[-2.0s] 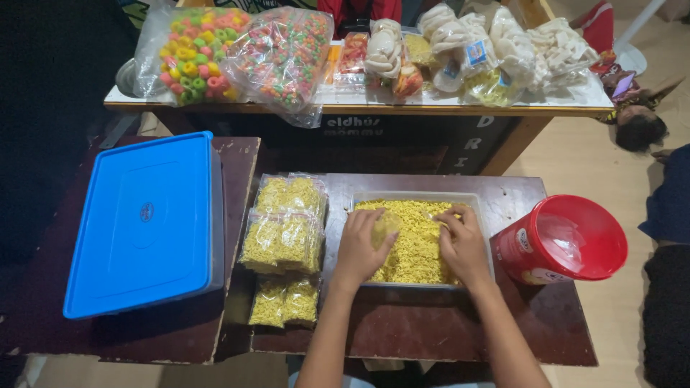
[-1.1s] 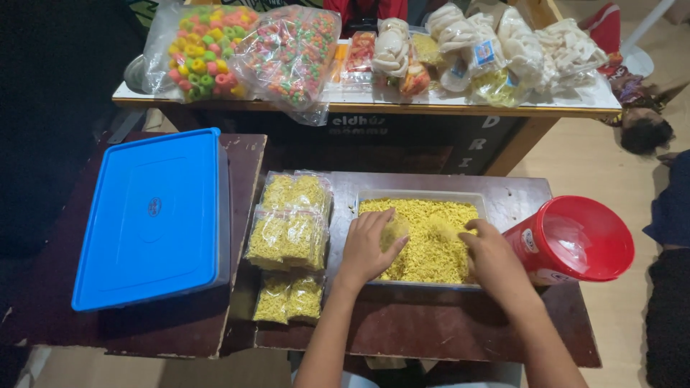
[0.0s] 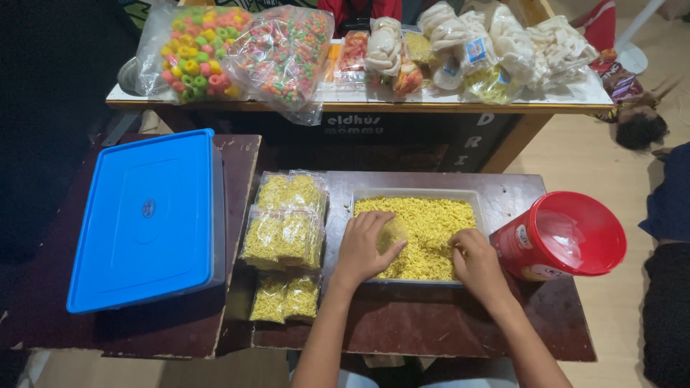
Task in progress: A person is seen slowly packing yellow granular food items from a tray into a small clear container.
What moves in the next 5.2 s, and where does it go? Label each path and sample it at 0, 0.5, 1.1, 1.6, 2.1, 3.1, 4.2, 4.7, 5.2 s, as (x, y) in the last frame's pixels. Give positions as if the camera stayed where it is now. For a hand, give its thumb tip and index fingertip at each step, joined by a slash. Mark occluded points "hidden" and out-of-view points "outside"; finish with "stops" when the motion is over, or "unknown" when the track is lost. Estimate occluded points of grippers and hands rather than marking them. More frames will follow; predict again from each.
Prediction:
clear plastic spoon: (438, 249) (434, 249) (420, 233) (426, 268) (430, 236) (432, 229) (421, 238) (427, 232) (433, 225)
left hand: (405, 244)/(396, 217) (409, 258)/(402, 225) (409, 257)/(403, 225) (406, 253)/(402, 217) (405, 253)/(393, 234) (403, 249)/(400, 214) (398, 235)/(388, 204) (397, 232)/(388, 203) (400, 239)/(394, 207)
right hand: (456, 251)/(448, 248) (455, 244)/(446, 237) (444, 243)/(435, 238) (447, 272)/(436, 264) (455, 252)/(445, 244) (454, 253)/(446, 242) (441, 245)/(433, 240) (417, 266)/(406, 253) (452, 236)/(443, 225)

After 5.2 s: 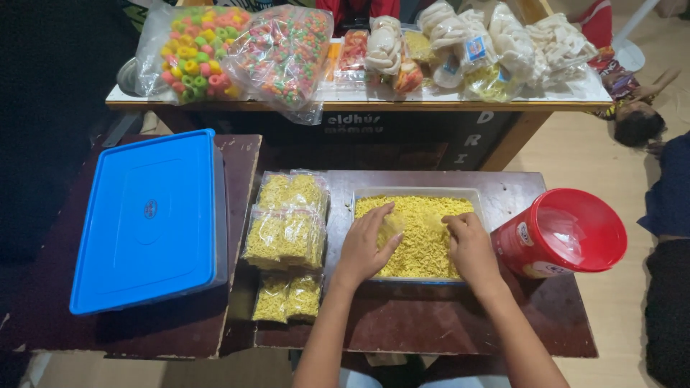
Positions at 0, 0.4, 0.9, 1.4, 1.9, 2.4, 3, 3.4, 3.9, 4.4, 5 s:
clear plastic spoon: (434, 223) (449, 225) (435, 234) (443, 221) (435, 236) (427, 229) (426, 261) (426, 243) (442, 227) (446, 221) (429, 236)
left hand: (402, 237)/(396, 205) (403, 238)/(397, 207) (409, 253)/(401, 212) (412, 253)/(395, 216) (411, 254)/(402, 220) (411, 256)/(404, 220) (407, 250)/(400, 215) (358, 202)/(391, 201) (393, 236)/(386, 201) (393, 234)/(386, 204) (374, 219)/(375, 198)
right hand: (454, 233)/(444, 223) (465, 239)/(459, 222) (451, 243)/(441, 237) (462, 231)/(452, 219) (454, 230)/(443, 225) (447, 229)/(437, 228) (445, 264)/(434, 256) (439, 245)/(435, 242) (457, 238)/(451, 229) (464, 235)/(457, 223) (449, 243)/(435, 236)

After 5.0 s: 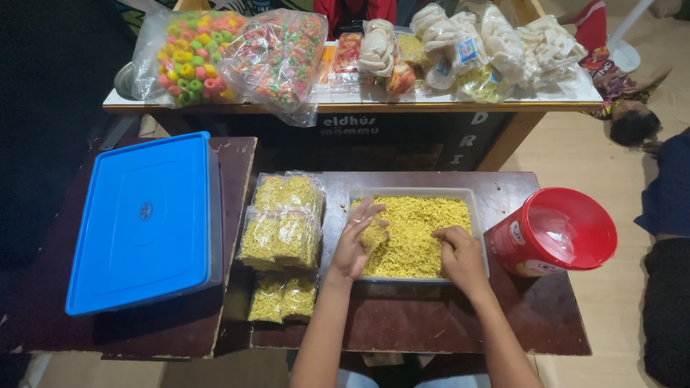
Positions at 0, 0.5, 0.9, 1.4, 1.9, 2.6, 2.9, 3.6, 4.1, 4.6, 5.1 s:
small clear zip bag: (372, 228) (367, 225) (368, 225) (371, 224) (382, 225) (400, 234) (373, 227) (379, 228) (376, 225) (370, 227) (370, 227)
clear plastic spoon: (425, 235) (430, 235) (430, 234) (434, 234) (440, 227) (431, 225) (422, 245) (428, 226) (418, 236) (425, 231) (423, 239)
left hand: (370, 219)/(371, 198) (361, 218)/(361, 192) (363, 217)/(365, 191) (375, 225)/(371, 196) (398, 230)/(385, 205) (412, 248)/(403, 214) (359, 209)/(366, 196) (391, 243)/(385, 209) (386, 237)/(381, 207) (357, 211)/(368, 197) (356, 211)/(367, 194)
right hand: (445, 243)/(431, 236) (441, 241)/(440, 225) (451, 229)/(443, 225) (458, 227)/(452, 224) (469, 227)/(465, 222) (467, 233)/(462, 227) (449, 239)/(444, 237) (450, 231)/(446, 231) (434, 240)/(426, 237) (444, 237)/(435, 234) (443, 239)/(434, 237)

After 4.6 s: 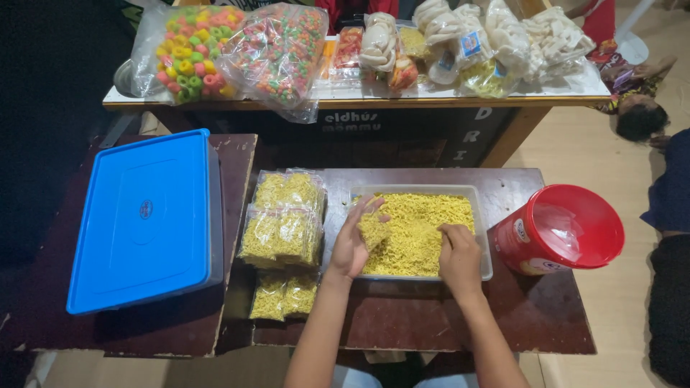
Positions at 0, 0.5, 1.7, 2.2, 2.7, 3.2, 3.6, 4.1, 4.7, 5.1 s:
small clear zip bag: (371, 225) (371, 225) (398, 237) (370, 226) (371, 228) (369, 225) (372, 228) (392, 229) (385, 226) (370, 228)
clear plastic spoon: (427, 228) (424, 237) (417, 243) (436, 223) (425, 235) (421, 240) (432, 228) (436, 222) (432, 218) (421, 238)
left hand: (358, 209)/(369, 194) (356, 209)/(368, 192) (408, 249)/(405, 213) (344, 203)/(367, 190) (379, 226)/(372, 206) (341, 202)/(369, 194) (362, 207)/(369, 191) (408, 240)/(394, 206) (394, 230)/(391, 206) (343, 207)/(369, 198)
right hand: (446, 235)/(437, 231) (445, 236)/(436, 235) (428, 243)/(419, 239) (455, 232)/(448, 228) (446, 233)/(435, 231) (437, 238)/(427, 236) (452, 229)/(443, 226) (462, 231)/(455, 226) (457, 233)/(448, 229) (437, 237)/(428, 235)

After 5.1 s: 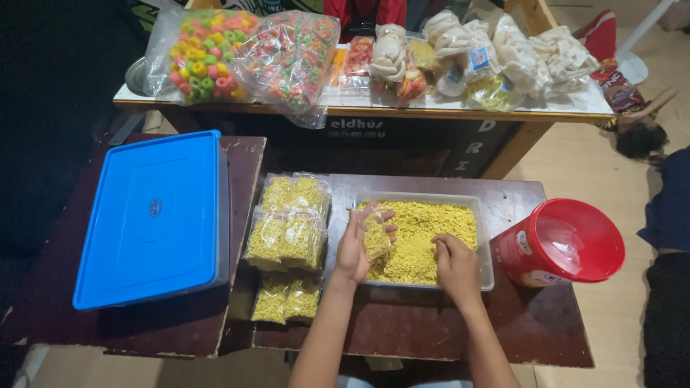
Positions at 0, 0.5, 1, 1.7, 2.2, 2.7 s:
small clear zip bag: (375, 234) (382, 232) (395, 236) (396, 243) (406, 239) (406, 237)
clear plastic spoon: (425, 246) (431, 240) (451, 227) hidden hidden hidden
left hand: (349, 211)/(375, 204) (378, 219)/(378, 203) (411, 239)/(397, 212) (376, 222)/(394, 209) (409, 249)/(395, 214) (408, 249)/(392, 215)
right hand: (441, 244)/(432, 243) (454, 237)/(446, 236) (476, 237)/(468, 230) (421, 244)/(422, 232) (404, 256)/(421, 223) (406, 257)/(420, 229)

